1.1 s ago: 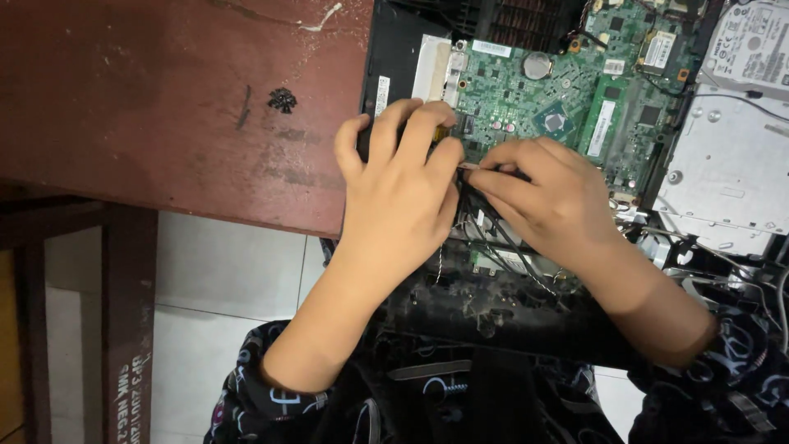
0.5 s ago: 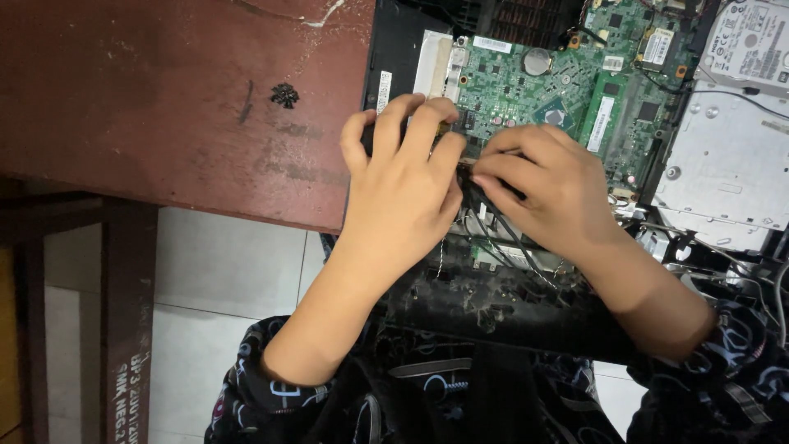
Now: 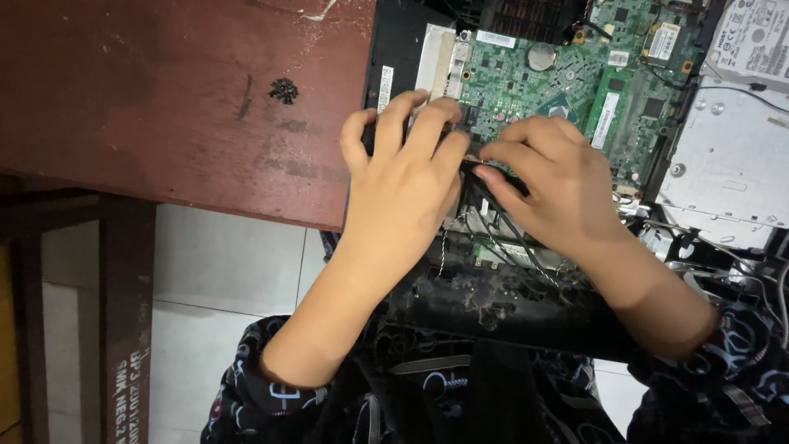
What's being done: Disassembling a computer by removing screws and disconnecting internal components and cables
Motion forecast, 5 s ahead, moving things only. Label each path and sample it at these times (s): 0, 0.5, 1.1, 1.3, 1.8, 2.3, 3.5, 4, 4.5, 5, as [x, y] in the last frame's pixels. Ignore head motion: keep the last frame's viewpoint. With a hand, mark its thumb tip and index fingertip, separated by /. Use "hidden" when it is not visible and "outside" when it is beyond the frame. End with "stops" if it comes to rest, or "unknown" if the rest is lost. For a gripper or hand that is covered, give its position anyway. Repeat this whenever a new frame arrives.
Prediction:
black cable with connector: [496, 210] [501, 213] [506, 205] [541, 207] [592, 225] [626, 200] [702, 241] [637, 277] [574, 257] [537, 232]
left hand: [444, 160]/[456, 147] [441, 164]/[456, 144] [440, 165]/[456, 148] [440, 168]/[454, 149] stops
right hand: [477, 169]/[484, 153] [530, 237]/[524, 228] [508, 251]/[511, 236] [534, 228]/[545, 174] [606, 255]/[581, 230] [635, 258]/[676, 264] outside [669, 206]/[679, 228] [567, 255]/[569, 252] [554, 223]/[551, 215]

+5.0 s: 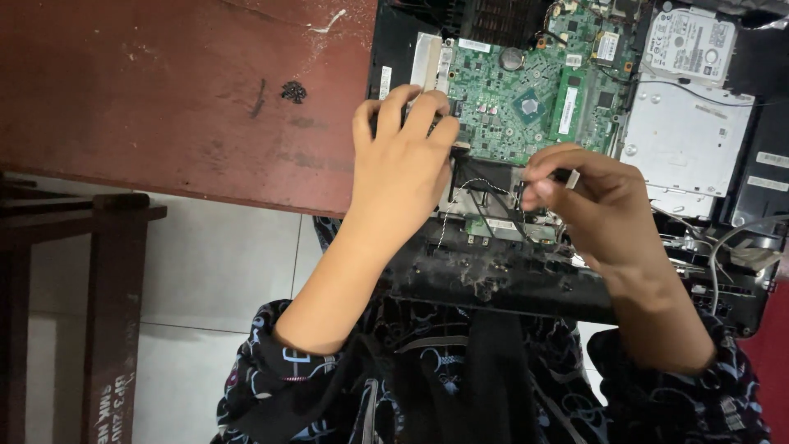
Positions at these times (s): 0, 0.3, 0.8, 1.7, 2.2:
black cable with connector: [521, 197] [522, 199] [539, 187] hidden hidden
right hand: [536, 188]/[532, 180] [557, 179]/[542, 181] [564, 189]/[549, 168] [488, 204]/[480, 193] [477, 202]/[461, 195]

